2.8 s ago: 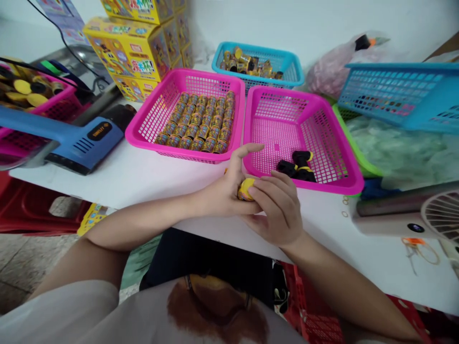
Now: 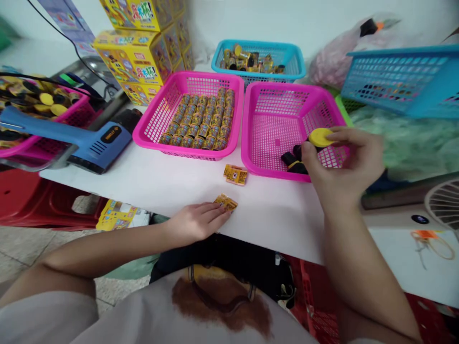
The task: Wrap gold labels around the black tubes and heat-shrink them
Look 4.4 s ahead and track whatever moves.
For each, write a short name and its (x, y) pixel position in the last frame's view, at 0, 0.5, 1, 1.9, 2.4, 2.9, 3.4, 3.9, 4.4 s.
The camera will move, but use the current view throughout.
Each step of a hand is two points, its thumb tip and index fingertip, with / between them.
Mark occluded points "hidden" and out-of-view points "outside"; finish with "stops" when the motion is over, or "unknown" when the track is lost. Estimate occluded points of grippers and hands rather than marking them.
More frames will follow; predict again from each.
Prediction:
black tube with yellow cap: (318, 140) (298, 153) (279, 167) (275, 162) (266, 168) (241, 170) (247, 175) (248, 171) (235, 182)
gold label sleeve: (226, 203) (242, 196) (254, 180) (247, 176) (247, 175) (238, 172) (242, 177) (245, 176) (234, 186)
left hand: (214, 220)/(228, 216) (245, 190)/(245, 193) (249, 179)/(248, 140) (251, 185)/(241, 128) (247, 183)/(237, 127) (250, 188)/(233, 124) (254, 193)/(239, 147) (256, 190)/(238, 146) (253, 202)/(247, 169)
right hand: (306, 147)/(326, 139) (291, 163)/(316, 131) (287, 164)/(271, 147) (287, 160)/(267, 163) (275, 165)/(260, 175) (253, 182)/(248, 154) (256, 184)/(254, 164) (241, 186)/(249, 164) (229, 199)/(231, 180)

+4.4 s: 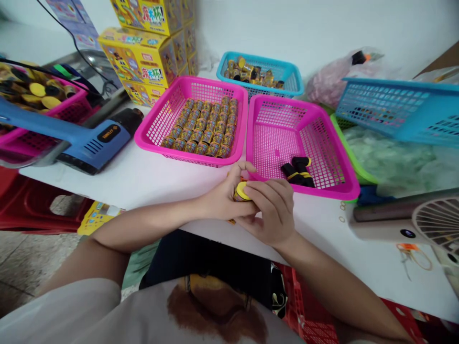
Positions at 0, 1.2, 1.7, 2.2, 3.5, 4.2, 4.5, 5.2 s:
black tube with yellow cap: (242, 192) (233, 115) hidden hidden hidden hidden hidden hidden
black tube with yellow cap: hidden hidden (295, 166) (320, 159) (294, 172) (280, 184) (277, 179) (266, 185)
gold label sleeve: (237, 195) (229, 116) hidden hidden hidden hidden hidden hidden
gold label sleeve: hidden hidden hidden hidden (252, 175) (258, 193) (252, 185) (249, 187)
left hand: (260, 213)/(254, 179) (245, 129)/(234, 115) unknown
right hand: (236, 209)/(242, 190) (286, 165)/(285, 156) (286, 173)/(280, 168) (320, 157)/(337, 150) (295, 177)/(310, 177) (290, 185)/(299, 185) (281, 184)/(295, 189) (265, 196)/(282, 201)

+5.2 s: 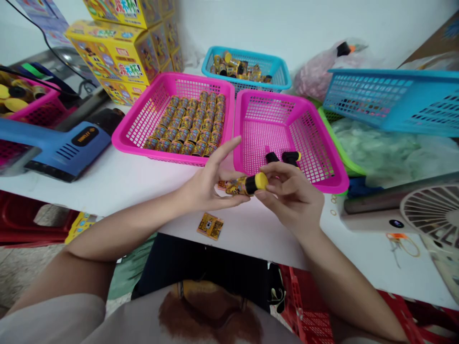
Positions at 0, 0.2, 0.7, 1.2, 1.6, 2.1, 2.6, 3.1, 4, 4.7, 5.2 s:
black tube with yellow cap: (252, 183) (246, 189) (246, 186) (248, 185) (242, 182) (236, 193) (233, 198) (236, 194) (230, 203) (227, 181) (188, 81)
gold label sleeve: (235, 186) (235, 189) (239, 186) (237, 186) (236, 185) (231, 197) (231, 198) (230, 199) hidden (224, 186) hidden
left hand: (247, 201)/(239, 137) (251, 205)/(242, 138) (246, 196)/(255, 164) (246, 194)/(271, 182) (254, 204)/(235, 144) (249, 210)/(243, 177) (251, 224)/(251, 181) (253, 215)/(252, 174) (249, 227)/(254, 178) (245, 198)/(238, 163) (194, 84)/(188, 73)
right hand: (253, 196)/(269, 200) (247, 198)/(255, 194) (246, 195)/(247, 179) (250, 194)/(247, 182) (238, 204)/(247, 181) (234, 207)/(229, 194) (237, 214)/(226, 212) (233, 211)/(233, 199) (235, 219)/(226, 213) (239, 199)/(249, 176) (271, 165)/(273, 158)

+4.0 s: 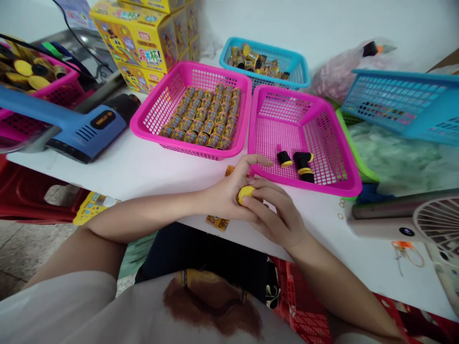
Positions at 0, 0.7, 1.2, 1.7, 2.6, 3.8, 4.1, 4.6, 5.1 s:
black tube with yellow cap: (245, 195) (245, 173) (206, 71) hidden hidden hidden hidden hidden hidden
black tube with yellow cap: hidden hidden (283, 160) (331, 147) (316, 152) (275, 179) (263, 183) (262, 187) (247, 191)
gold label sleeve: hidden (218, 217) (218, 217) (218, 217) (228, 200) (259, 181) (251, 182) (258, 193) hidden
left hand: (261, 220)/(272, 172) (262, 191)/(258, 156) (213, 74)/(207, 62) (236, 48)/(232, 62) (221, 199)/(227, 204) (263, 185)/(269, 171) (258, 197)/(267, 168) (266, 201)/(266, 149) (266, 214)/(268, 167)
right hand: (247, 212)/(241, 204) (254, 193)/(271, 169) (282, 163)/(283, 157) (320, 158)/(334, 141) (310, 162)/(317, 145) (275, 187)/(282, 169) (264, 194)/(268, 176) (248, 208)/(264, 179) (245, 207)/(247, 193)

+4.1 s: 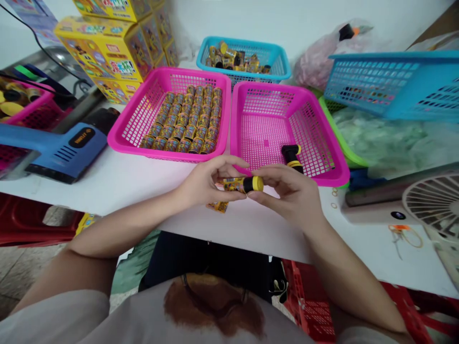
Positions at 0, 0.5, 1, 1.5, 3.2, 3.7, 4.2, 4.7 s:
black tube with yellow cap: (246, 184) (243, 189) (230, 195) (227, 200) hidden hidden hidden hidden
black tube with yellow cap: hidden hidden hidden hidden (292, 141) (344, 127) (317, 141) hidden
gold label sleeve: (234, 184) (239, 196) hidden hidden hidden hidden hidden hidden
gold label sleeve: hidden hidden hidden hidden hidden (214, 220) (238, 194) (248, 187)
left hand: (243, 200)/(249, 168) (247, 204)/(245, 150) (250, 216)/(250, 168) (252, 219)/(245, 167) (224, 200)/(238, 196) (199, 241)/(218, 232) (243, 199)/(247, 200) (244, 192)/(250, 153)
right hand: (247, 196)/(249, 178) (233, 212)/(241, 182) (229, 212)/(228, 197) (235, 210)/(225, 208) (280, 150)/(292, 139) (331, 132)/(354, 124) (310, 149)/(343, 124) unknown

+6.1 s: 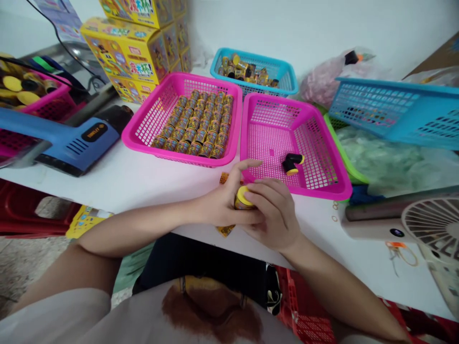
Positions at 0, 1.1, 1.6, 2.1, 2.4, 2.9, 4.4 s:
black tube with yellow cap: (244, 199) (242, 191) (186, 85) hidden hidden hidden hidden
black tube with yellow cap: (290, 167) (290, 167) (290, 167) (290, 167) (293, 166) (315, 152) (253, 183)
gold label sleeve: (240, 203) (236, 194) hidden hidden hidden hidden hidden
gold label sleeve: hidden (223, 222) (223, 222) (223, 222) (226, 225) (226, 226) (242, 185)
left hand: (261, 220)/(262, 164) (258, 209)/(256, 174) (202, 83)/(190, 74) (224, 65)/(208, 59) (219, 244)/(227, 226) (222, 221)/(226, 222) (264, 196)/(244, 151)
right hand: (239, 217)/(242, 196) (245, 201)/(257, 181) (308, 162)/(314, 157) (293, 163)/(300, 158) (287, 174)/(283, 170) (302, 162)/(322, 141) (246, 203)/(252, 181)

